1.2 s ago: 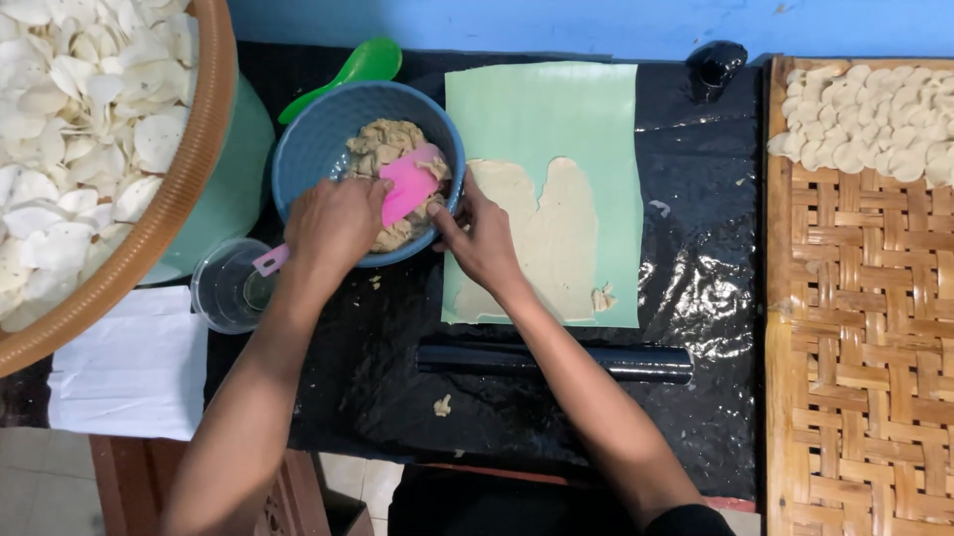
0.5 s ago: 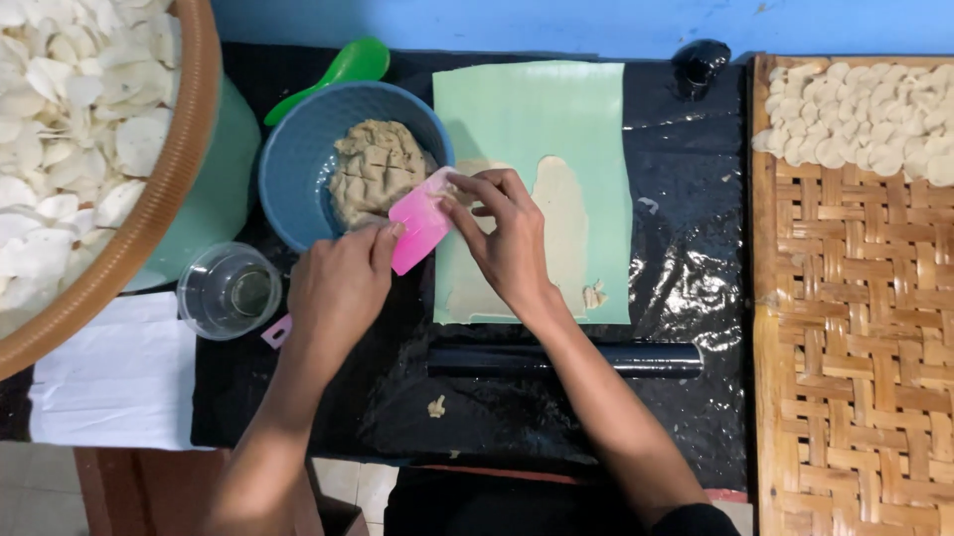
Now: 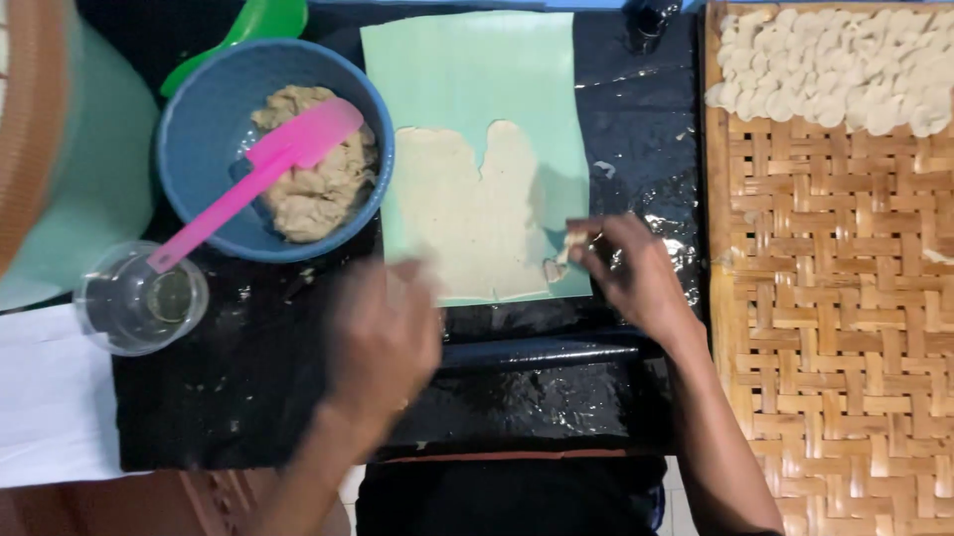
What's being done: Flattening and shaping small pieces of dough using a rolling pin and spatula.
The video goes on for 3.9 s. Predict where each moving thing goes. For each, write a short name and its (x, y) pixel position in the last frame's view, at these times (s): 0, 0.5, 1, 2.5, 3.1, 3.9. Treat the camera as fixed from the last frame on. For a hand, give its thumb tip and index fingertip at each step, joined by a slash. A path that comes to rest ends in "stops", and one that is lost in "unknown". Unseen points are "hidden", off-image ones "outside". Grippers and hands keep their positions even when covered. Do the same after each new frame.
black rolling pin: (529, 354) (524, 356) (522, 351) (520, 213) (533, 231) (505, 219)
small piece of dough: (572, 240) (557, 271) stops
left hand: (430, 299)/(427, 282) (529, 386)/(530, 333) (526, 383)/(529, 332) (541, 212)/(507, 161) (539, 235)/(511, 195) (487, 264)/(464, 220)
right hand: (572, 257)/(569, 230) (580, 288)/(554, 257) (584, 299)/(557, 272) (579, 179)/(589, 139) (665, 218)/(657, 214) (573, 329)/(582, 311)

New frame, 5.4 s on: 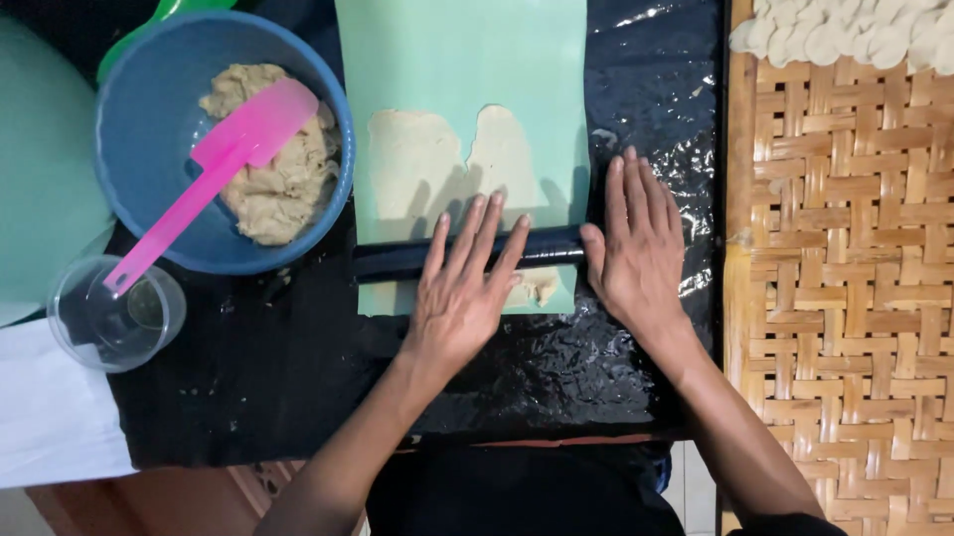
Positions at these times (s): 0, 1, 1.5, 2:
black rolling pin: (496, 252) (488, 320) (493, 301) (497, 291)
left hand: (516, 277)/(522, 219) (506, 344)/(509, 294) (531, 319)/(509, 246) (493, 315)/(518, 272)
right hand: (584, 224)/(620, 160) (588, 337)/(600, 292) (578, 316)/(611, 257) (568, 322)/(597, 267)

